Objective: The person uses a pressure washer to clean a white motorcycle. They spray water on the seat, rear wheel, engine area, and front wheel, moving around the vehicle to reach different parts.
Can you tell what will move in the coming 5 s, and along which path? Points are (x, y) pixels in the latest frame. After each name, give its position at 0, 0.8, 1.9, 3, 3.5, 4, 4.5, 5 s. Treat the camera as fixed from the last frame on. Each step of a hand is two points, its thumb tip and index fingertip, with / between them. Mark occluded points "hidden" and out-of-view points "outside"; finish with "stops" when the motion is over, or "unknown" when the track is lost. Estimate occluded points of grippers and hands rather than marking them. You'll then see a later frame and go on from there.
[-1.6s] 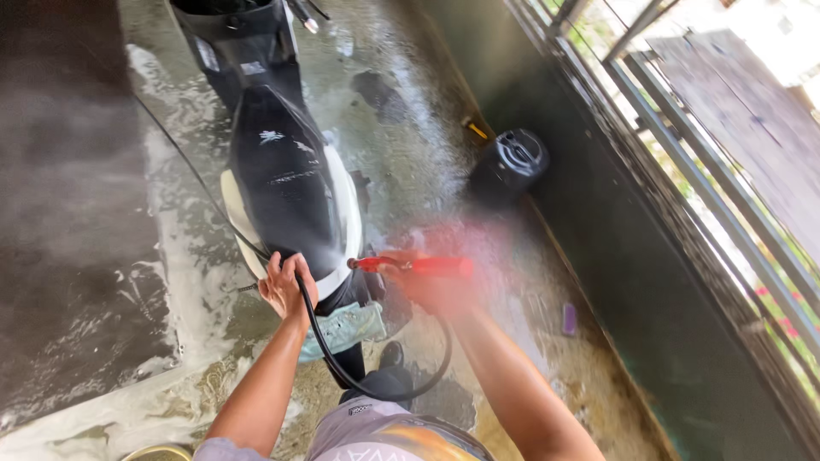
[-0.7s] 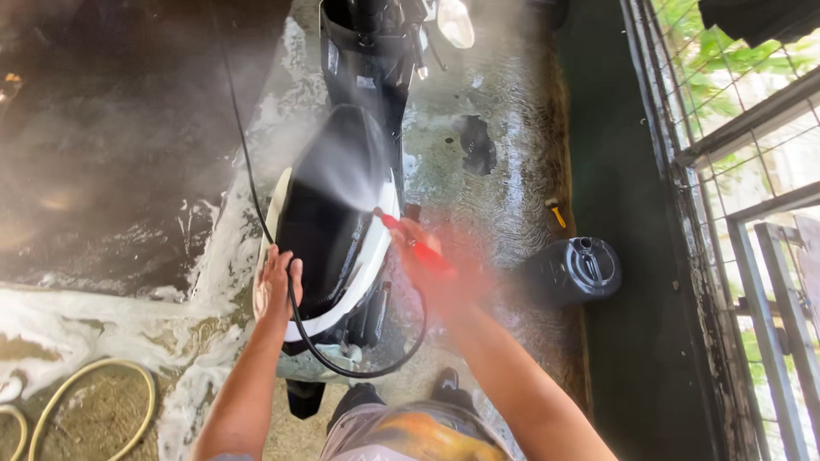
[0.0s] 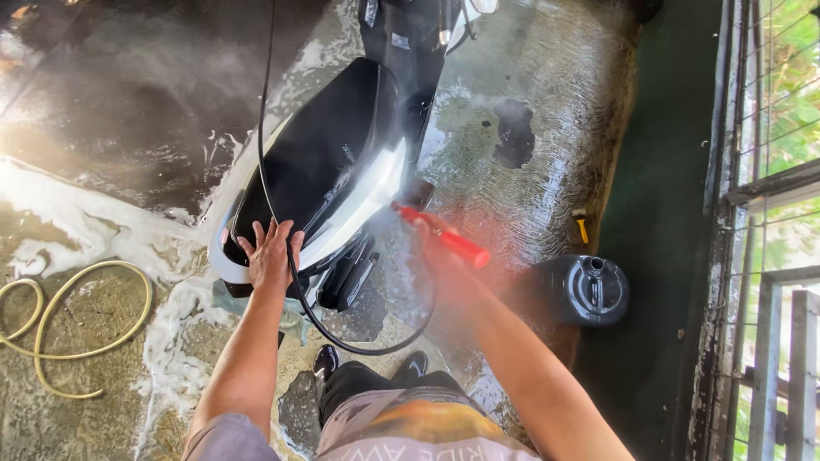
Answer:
red pressure washer spray gun: (439, 233) (471, 227) (480, 172) (456, 132) (449, 119) (422, 74) (358, 99) (353, 89)
black pressure washer hose: (305, 307) (310, 295) (327, 306) (336, 266) (344, 242) (323, 196) (297, 197) (300, 188)
left hand: (302, 231)/(290, 219) (311, 232)/(298, 221) (324, 261)/(316, 244) (331, 209)/(344, 195) (344, 188)/(382, 180) (324, 135)/(359, 132) (289, 140)/(320, 135) (302, 125)/(333, 125)
right hand: (419, 227)/(411, 222) (455, 215)/(452, 211) (457, 149)/(474, 135) (435, 113)/(449, 100) (433, 103)/(445, 85) (404, 62)/(414, 44) (347, 89)/(352, 80) (342, 77)/(345, 63)

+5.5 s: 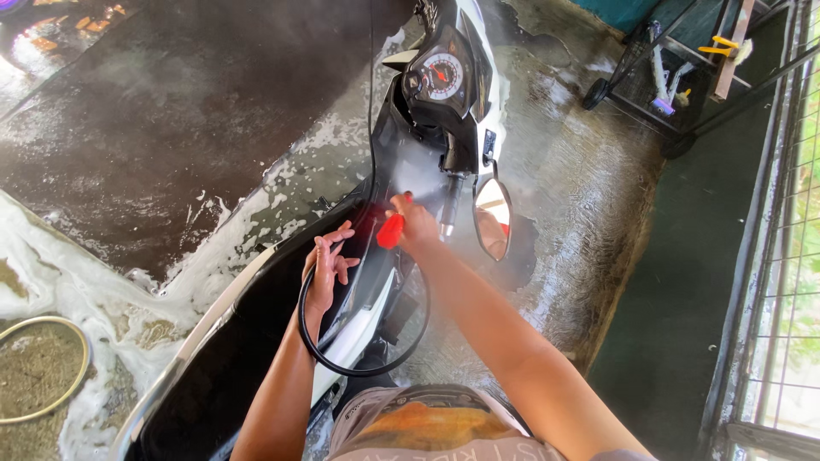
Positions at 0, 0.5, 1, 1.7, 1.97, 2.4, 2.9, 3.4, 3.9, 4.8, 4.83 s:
red pressure washer spray gun: (396, 222) (430, 237) (436, 272) (413, 334) (413, 334) (424, 316) (429, 336) (420, 363) (401, 355) (437, 419) (437, 417)
black pressure washer hose: (302, 320) (304, 361) (282, 426) (259, 450) (269, 447) (299, 456) outside outside outside outside outside
left hand: (316, 238)/(348, 233) (292, 277)/(312, 261) (283, 353)/(276, 338) (265, 403)/(246, 380) (272, 407)/(260, 376) (304, 404)/(284, 382) (305, 397)/(285, 383) (249, 410)/(235, 393) (218, 409)/(212, 390) (256, 431)/(235, 411) (255, 433)/(236, 412)
right hand: (387, 218)/(393, 204) (411, 230)/(413, 225) (416, 263)/(413, 269) (386, 324)/(380, 320) (387, 323)/(382, 320) (404, 306)/(390, 309) (408, 326)/(389, 335) (397, 350)/(379, 356) (376, 343)/(367, 348) (437, 386)/(412, 396) (436, 385)/(412, 395)

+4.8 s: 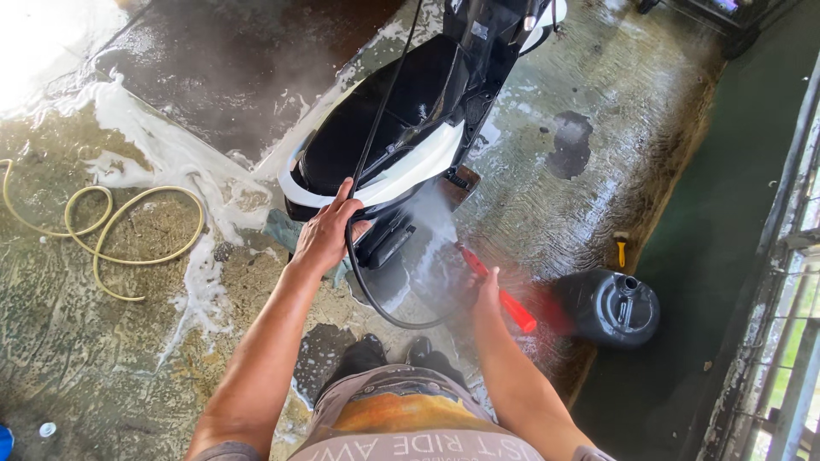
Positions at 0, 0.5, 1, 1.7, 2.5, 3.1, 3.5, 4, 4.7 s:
red pressure washer spray gun: (495, 287) (481, 274) (486, 256) (423, 275) (433, 198) (381, 130) (360, 101) (414, 78) (423, 66)
black pressure washer hose: (355, 265) (354, 271) (333, 263) (256, 234) (263, 130) (253, 34) (270, 15) outside outside
left hand: (369, 223)/(356, 209) (368, 227)/(359, 210) (344, 218)/(337, 202) (282, 192)/(295, 177) (287, 104)/(301, 97) (293, 5)/(314, 19) (311, 9)/(326, 1) outside outside
right hand: (498, 262)/(476, 266) (480, 254)/(462, 258) (472, 239)/(463, 252) (416, 253)/(415, 252) (433, 170)/(436, 173) (384, 105)/(396, 114) (368, 76)/(380, 84) (420, 55)/(430, 68) (437, 56)/(442, 67)

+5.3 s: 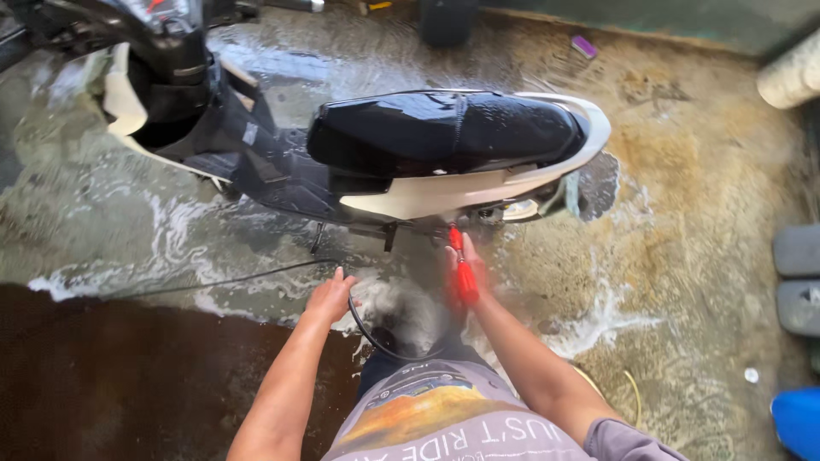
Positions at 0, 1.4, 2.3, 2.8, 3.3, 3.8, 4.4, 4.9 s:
red pressure washer spray gun: (461, 264) (467, 231) (484, 221) (487, 217) (484, 226) (488, 228) (481, 228) (488, 229)
black pressure washer hose: (355, 315) (405, 241) (457, 271) (453, 274) (453, 275) (460, 276) (459, 270) (460, 281)
left hand: (358, 303)/(353, 281) (457, 253)/(455, 235) (472, 249)/(472, 228) (477, 239)/(482, 216) (497, 170)/(507, 168) (504, 163)/(521, 161) (514, 154)/(525, 150) (506, 156)/(517, 151)
right hand: (449, 249)/(464, 233) (479, 209)/(478, 213) (488, 211)/(501, 206) (486, 214)/(500, 207) (492, 213)/(503, 209) (493, 215)/(502, 212) (484, 217)/(494, 212) (496, 216)/(504, 216)

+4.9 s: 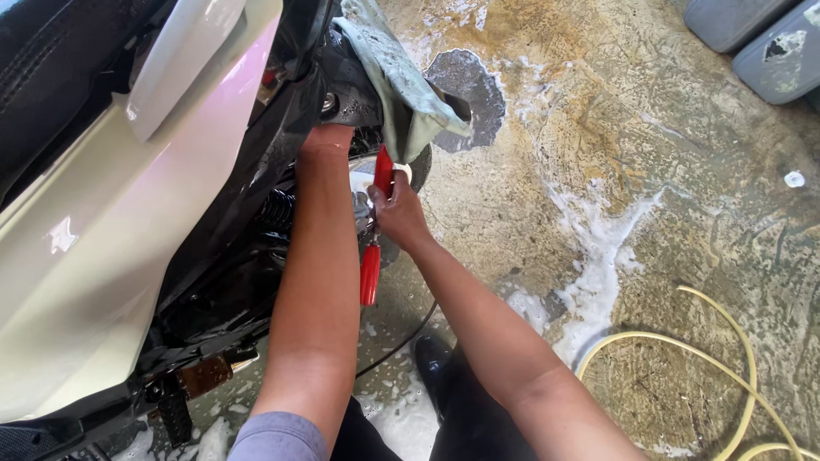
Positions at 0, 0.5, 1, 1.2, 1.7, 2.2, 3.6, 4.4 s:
red pressure washer spray gun: (377, 220) (385, 212) (365, 191) (371, 189) (366, 201) (360, 190) (365, 187) (326, 179)
black pressure washer hose: (404, 342) (409, 342) (396, 310) (394, 311) (389, 334) (371, 342) (391, 361) (357, 351)
left hand: (293, 68)/(304, 47) (298, 111)/(299, 118) (222, 166)/(237, 134) (225, 147)/(246, 110) (221, 216)/(236, 177) unknown
right hand: (371, 188)/(384, 179) (383, 187)/(389, 185) (349, 188)/(358, 155) (355, 186)/(357, 145) (344, 194)/(347, 155) (340, 188)/(335, 142) (344, 186)/(340, 151) (315, 182)/(309, 148)

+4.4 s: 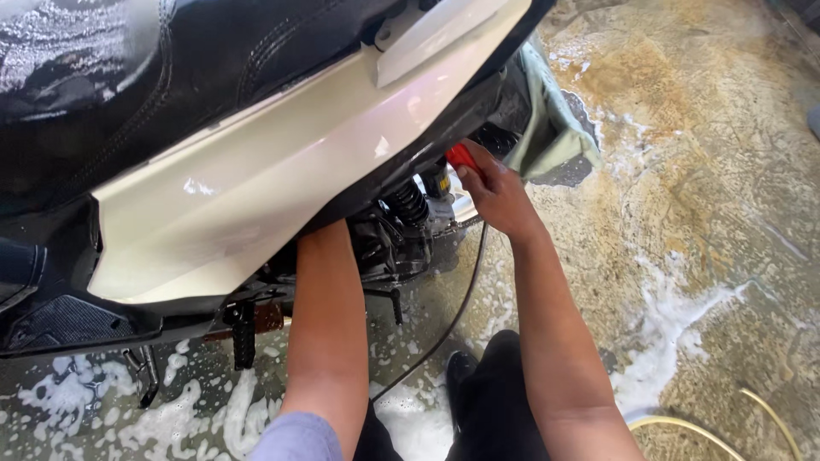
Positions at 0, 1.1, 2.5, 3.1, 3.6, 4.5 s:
red pressure washer spray gun: (469, 169) (366, 246) (360, 313) (399, 313) (422, 328) (462, 218)
black pressure washer hose: (448, 330) (421, 404) (400, 415) (405, 438) (420, 451) (445, 348)
right hand: (460, 169)/(462, 138) (363, 242)/(374, 212) (297, 264)/(294, 234) (356, 257)/(363, 215) (376, 273)/(379, 227) (452, 217)/(459, 194)

